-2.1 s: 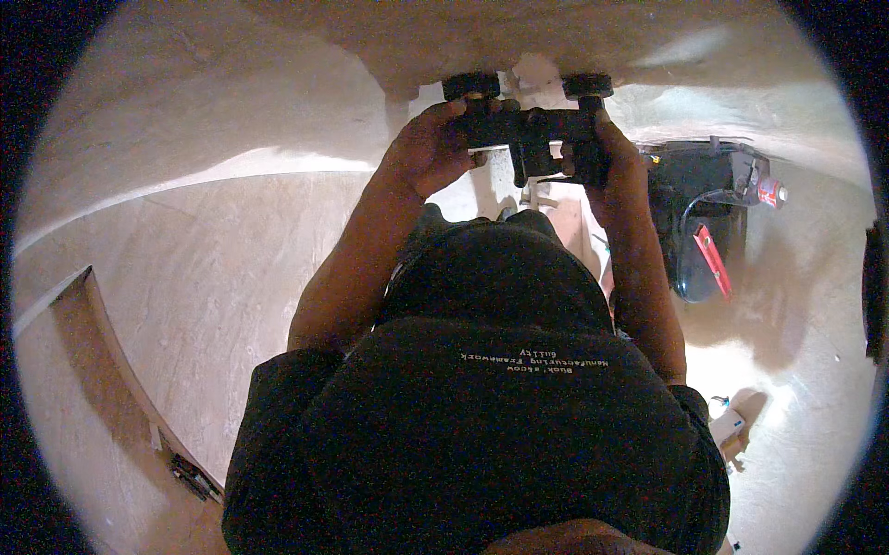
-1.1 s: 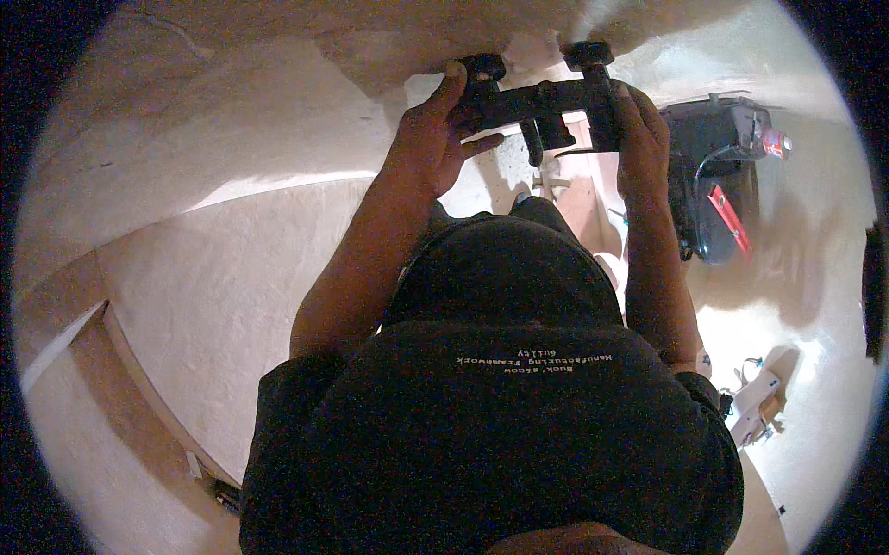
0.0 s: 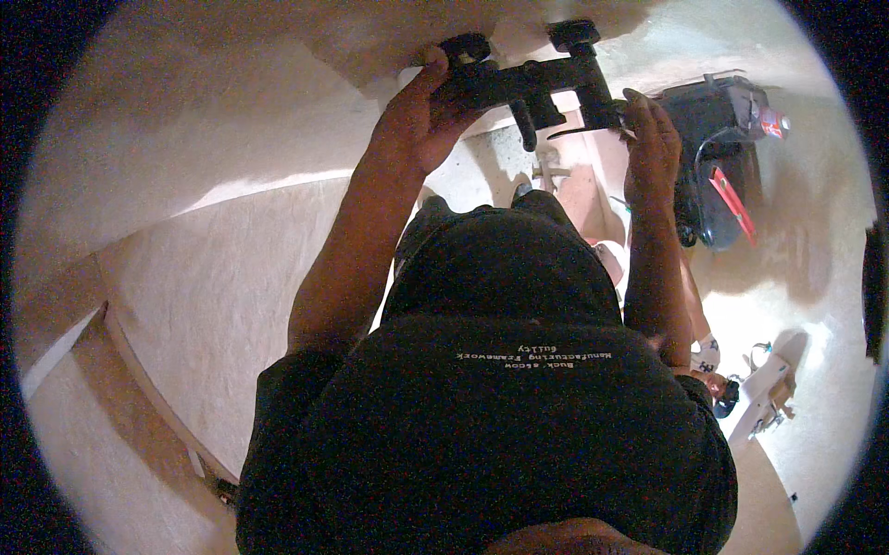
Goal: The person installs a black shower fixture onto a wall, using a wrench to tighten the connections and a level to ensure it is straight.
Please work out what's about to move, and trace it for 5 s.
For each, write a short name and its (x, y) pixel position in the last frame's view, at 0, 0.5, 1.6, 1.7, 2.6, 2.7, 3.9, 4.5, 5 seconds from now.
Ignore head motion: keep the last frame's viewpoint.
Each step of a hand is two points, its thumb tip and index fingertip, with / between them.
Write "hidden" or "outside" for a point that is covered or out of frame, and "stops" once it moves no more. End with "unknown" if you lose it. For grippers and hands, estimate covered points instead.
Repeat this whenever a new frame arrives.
black open-ended wrench: hidden hidden (551, 177) (551, 177) (551, 177) (551, 179) (675, 172) (499, 42) (471, 42)
left hand: (434, 55)/(463, 53) (433, 55)/(463, 52) (413, 290)/(399, 269) (421, 294)/(406, 272) (464, 287)/(449, 255) (463, 287)/(448, 255) (391, 146)/(406, 138) (436, 67)/(457, 67) (444, 66)/(457, 63)
right hand: (642, 101)/(625, 92) (628, 139)/(617, 137) (520, 267)/(534, 263) (518, 269)/(530, 265) (550, 187)/(551, 181) (550, 189)/(550, 184) (664, 190)/(657, 182) (567, 24)/(563, 19) (520, 13)/(531, 16)

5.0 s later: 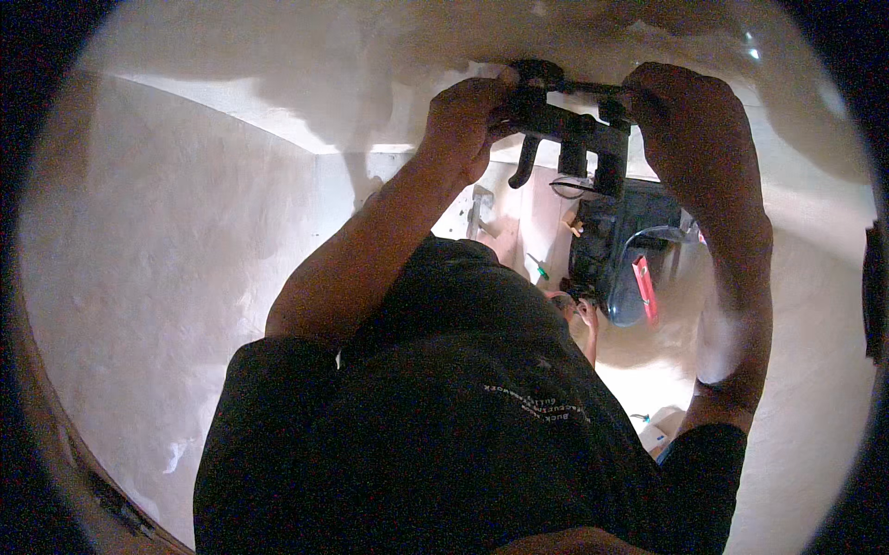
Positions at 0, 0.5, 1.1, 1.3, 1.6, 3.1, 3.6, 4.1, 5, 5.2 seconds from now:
black open-ended wrench: (597, 89) (595, 91) (590, 73) (600, 83) (598, 82) (625, 114) (617, 112) (635, 91) (646, 89) (645, 101)
left hand: (507, 83)/(511, 86) (519, 80)/(514, 88) (518, 101)/(512, 91) (516, 77)/(514, 87) (520, 80)/(510, 91) (511, 86)/(505, 87) (518, 64)/(534, 75) (514, 69)/(522, 68) (516, 71)/(530, 79) (509, 73)/(522, 78)
right hand: (633, 91)/(632, 95) (628, 109)/(619, 94) (624, 71)/(620, 54) (631, 92)/(632, 81) (623, 85)/(622, 73) (641, 125)/(630, 109) (641, 124)/(639, 113) (652, 100)/(651, 92) (663, 100)/(658, 90) (677, 100)/(686, 73)

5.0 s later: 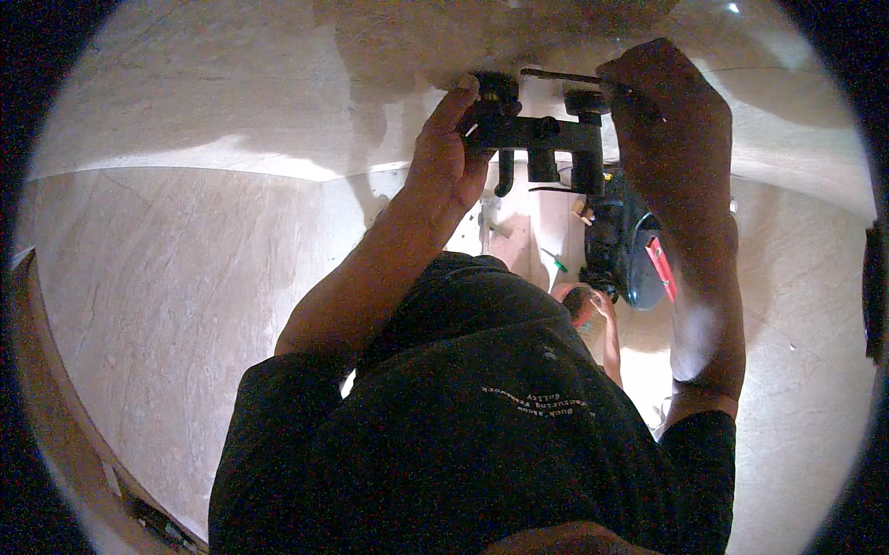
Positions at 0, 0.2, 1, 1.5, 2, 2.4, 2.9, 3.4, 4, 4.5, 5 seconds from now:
black shower mixer fixture: (538, 136) (535, 135) (511, 133) (518, 137) (537, 135) stops
black open-ended wrench: (586, 79) (585, 94) (517, 97) (514, 82) (543, 78) (514, 61) (519, 61) (542, 67) (545, 71) stops
right hand: (618, 83)/(609, 73) (630, 81)/(635, 48) (531, 111)/(523, 95) (550, 117)/(534, 103) (607, 83)/(596, 62) (552, 60)/(537, 38) (559, 60)/(535, 33) (585, 66)/(571, 45) (592, 63)/(588, 42) (602, 66)/(595, 44) (607, 68)/(600, 48)

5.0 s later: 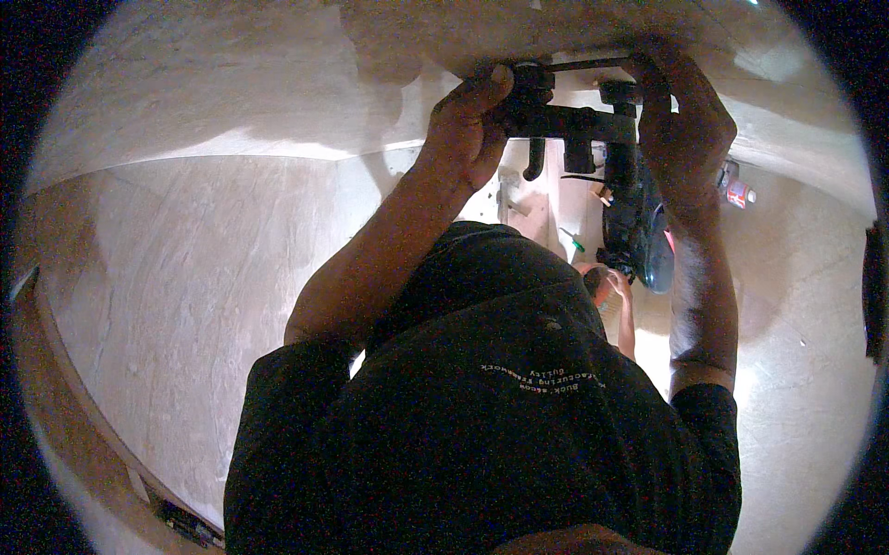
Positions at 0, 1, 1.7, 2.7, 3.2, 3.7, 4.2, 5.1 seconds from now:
black shower mixer fixture: (572, 123) (569, 122) (563, 118) (567, 118) (563, 124) (561, 125) (554, 123) (563, 126)
black open-ended wrench: (592, 64) (637, 68) (621, 227) (625, 233) (619, 225) (615, 216) (615, 214) (625, 212)
left hand: (503, 75)/(524, 66) (490, 73)/(514, 71) (501, 72)/(513, 74) (494, 78)/(517, 79) (505, 91)/(515, 88) (510, 104)/(507, 93) (498, 89)/(497, 95) (498, 85)/(516, 89)
right hand: (649, 62)/(643, 42) (712, 85)/(711, 74) (619, 189)/(621, 181) (630, 203)/(633, 195) (630, 181)/(619, 179) (617, 169)/(603, 170) (616, 167)/(602, 165) (624, 159)/(617, 160)

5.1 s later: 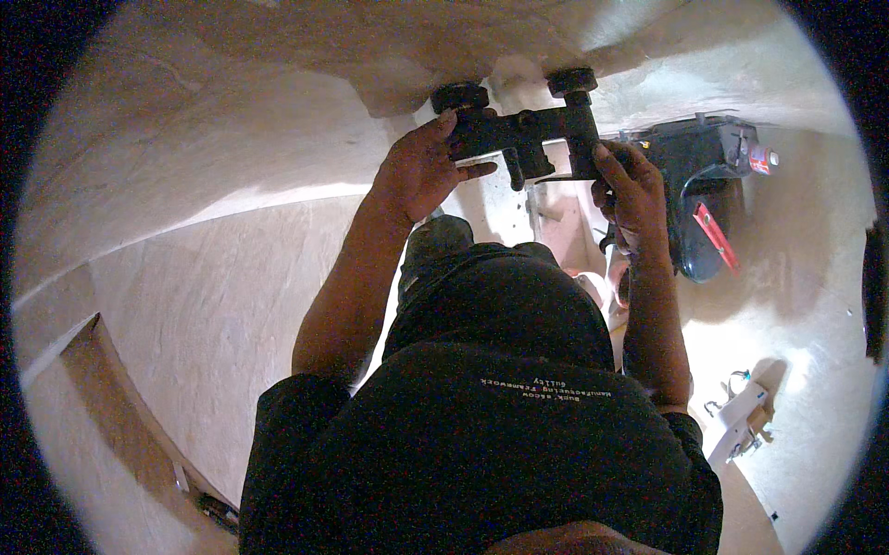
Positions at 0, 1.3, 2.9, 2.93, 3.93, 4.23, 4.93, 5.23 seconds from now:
black open-ended wrench: (613, 203) (604, 201) (602, 200) (602, 201) (620, 147) (607, 130) (609, 144) (639, 179)
left hand: (443, 109)/(471, 105) (459, 120)/(457, 123) (433, 90)/(469, 91) (435, 90)/(470, 90) (428, 92)/(467, 83) (435, 93)/(468, 86) (432, 91)/(465, 87) (459, 173)/(466, 146)
right hand: (597, 147)/(595, 149) (584, 146)/(575, 146) (591, 143)/(579, 146) (592, 143)/(579, 146) (591, 91)/(592, 99) (564, 84)/(574, 84) (600, 82)/(589, 89) (647, 132)/(636, 129)

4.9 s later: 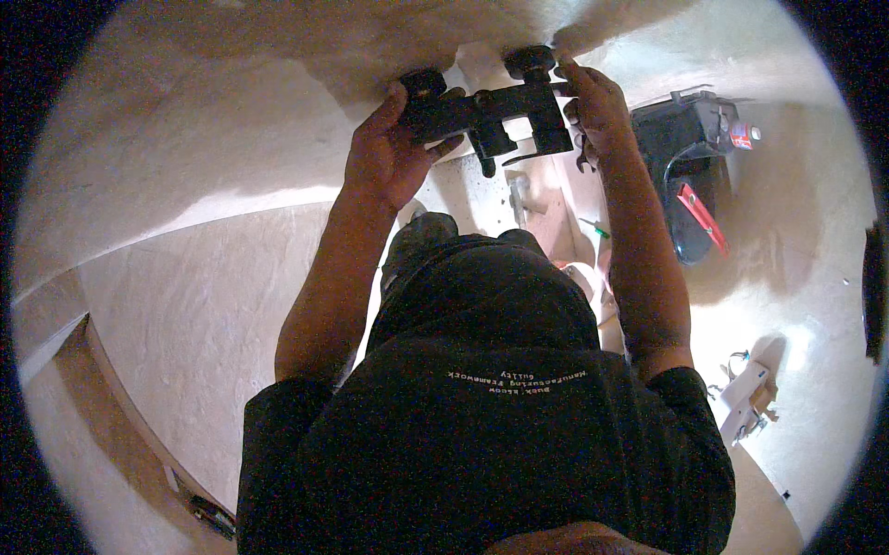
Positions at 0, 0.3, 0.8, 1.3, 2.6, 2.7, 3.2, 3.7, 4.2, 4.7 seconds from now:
black shower mixer fixture: (483, 111) (485, 113) (485, 113) (476, 110) (479, 114) (482, 109) (493, 116) (479, 115) (481, 133) (484, 122)
black open-ended wrench: (579, 125) (613, 157) (594, 154) (577, 135) (564, 92) (564, 93) (543, 131) (540, 140) (528, 139) (543, 105)
left hand: (394, 83)/(429, 78) (428, 162)/(435, 136) (477, 205)/(471, 218) (493, 160)/(485, 153) (544, 153)/(539, 148) (542, 138)/(534, 135) (488, 81)/(458, 81) (509, 75)/(493, 76) (506, 78)/(472, 82) (514, 73)/(470, 75)
right hand: (565, 63)/(556, 73) (617, 109)/(606, 108) (576, 117)/(567, 123) (550, 108)/(542, 118) (535, 75)/(525, 86) (537, 76)/(528, 90) (529, 97)/(520, 111) (532, 111)/(509, 128) (518, 116)/(495, 128) (530, 89)/(511, 99)

